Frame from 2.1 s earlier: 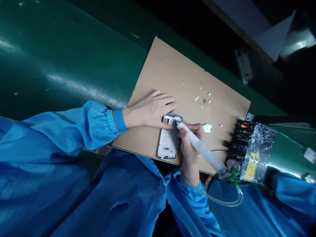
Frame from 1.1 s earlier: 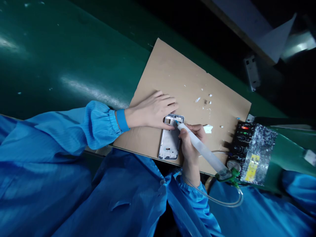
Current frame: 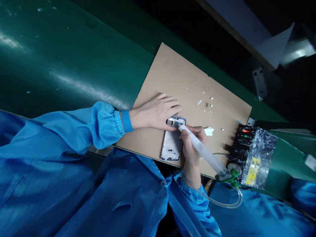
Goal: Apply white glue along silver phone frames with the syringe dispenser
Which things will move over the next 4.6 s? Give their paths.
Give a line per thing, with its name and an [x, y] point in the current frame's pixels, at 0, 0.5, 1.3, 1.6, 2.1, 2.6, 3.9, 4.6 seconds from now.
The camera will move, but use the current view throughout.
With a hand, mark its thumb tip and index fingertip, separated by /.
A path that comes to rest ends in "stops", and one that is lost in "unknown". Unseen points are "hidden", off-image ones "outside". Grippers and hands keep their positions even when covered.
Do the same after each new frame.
white glue syringe with green cap: [203, 150] [203, 150] [202, 149] [207, 150] [214, 159] [211, 171] [206, 163] [206, 161]
silver phone frame: [173, 138] [173, 139] [173, 139] [173, 138] [173, 138] [174, 75] [262, 82] [262, 82]
left hand: [176, 127]/[173, 116] [176, 127]/[173, 115] [176, 127]/[174, 115] [176, 128]/[174, 115] [174, 129]/[172, 116] [166, 64]/[160, 48] [180, 97]/[175, 95] [183, 70]/[188, 61]
right hand: [182, 129]/[185, 131] [181, 129]/[185, 130] [181, 128]/[186, 129] [187, 128]/[190, 131] [200, 136]/[199, 138] [202, 145]/[199, 145] [205, 145]/[201, 142] [204, 144]/[200, 140]

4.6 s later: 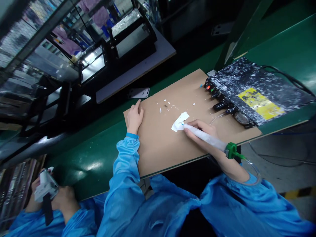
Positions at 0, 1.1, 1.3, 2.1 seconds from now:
white glue syringe with green cap: [206, 138] [199, 137] [200, 136] [215, 133]
left hand: [141, 109]/[140, 103] [176, 129]/[177, 126] [175, 129]/[176, 127] [173, 121]/[172, 121]
right hand: [186, 129]/[187, 128] [181, 134]/[182, 130] [182, 133]/[183, 130] [193, 124]/[194, 123]

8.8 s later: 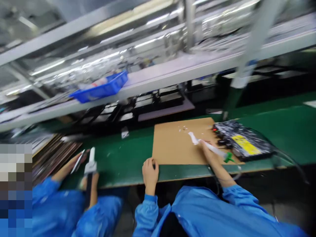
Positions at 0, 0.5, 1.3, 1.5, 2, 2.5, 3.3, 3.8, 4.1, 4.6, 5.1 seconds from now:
silver phone frame: [125, 132] [125, 132] [125, 132] [125, 132] [125, 132] [125, 132] [125, 132] [146, 126] [143, 127] [134, 169] [137, 175]
left hand: [154, 162]/[154, 159] [156, 164]/[154, 159] [135, 140]/[126, 139] [136, 137]/[127, 135] [136, 135]/[131, 134] [138, 135]/[133, 132] [139, 131]/[138, 125] [146, 128]/[146, 126] [141, 129]/[143, 123] [137, 162]/[132, 149] [141, 165]/[136, 149]

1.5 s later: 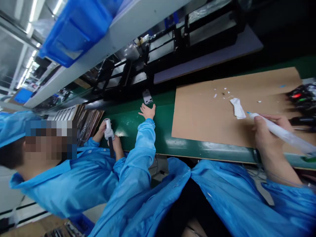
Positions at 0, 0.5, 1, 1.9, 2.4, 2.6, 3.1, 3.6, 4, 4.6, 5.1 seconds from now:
white glue syringe with green cap: [281, 132] [284, 132] [287, 132] [281, 136] [279, 136] [277, 135] [279, 126] [279, 131] [277, 137] [287, 141] [272, 144]
silver phone frame: [147, 97] [147, 97] [147, 97] [147, 97] [164, 94] [161, 97] [153, 156] [156, 168] [176, 143] [206, 127] [210, 128]
left hand: [153, 105]/[144, 103] [153, 103]/[148, 101] [155, 103]/[149, 99] [156, 97]/[154, 89] [165, 94]/[165, 91] [159, 97]/[161, 88] [156, 137]/[150, 124] [161, 141]/[154, 125] [173, 130]/[179, 116] [193, 125]/[202, 117] [194, 131]/[202, 121]
right hand: [252, 117]/[259, 118] [257, 113]/[263, 116] [262, 114]/[267, 117] [261, 115]/[265, 119] [256, 117]/[259, 119] [255, 118]/[258, 120] [258, 115]/[261, 121] [264, 116]/[260, 121] [252, 121]/[254, 122] [266, 124]/[260, 122] [243, 129]/[243, 127]

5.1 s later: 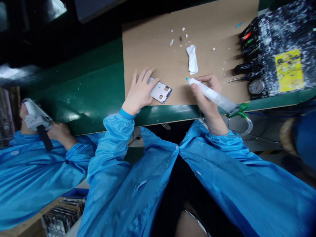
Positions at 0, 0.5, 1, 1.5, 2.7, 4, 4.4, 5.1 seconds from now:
white glue syringe with green cap: [213, 96] [216, 85] [213, 91] [199, 91] [196, 92] [197, 92] [198, 92] [200, 92]
silver phone frame: [157, 89] [159, 95] [169, 98] [175, 100] stops
left hand: [151, 96]/[159, 81] [165, 99]/[154, 86] [168, 100]/[164, 91] [173, 105]/[174, 97] stops
right hand: [192, 84]/[194, 82] [199, 75]/[203, 72] [193, 80]/[196, 78] [175, 88]/[180, 86] [174, 90]/[178, 86] [173, 88]/[178, 86] [174, 88]/[179, 86] [174, 91]/[180, 85]

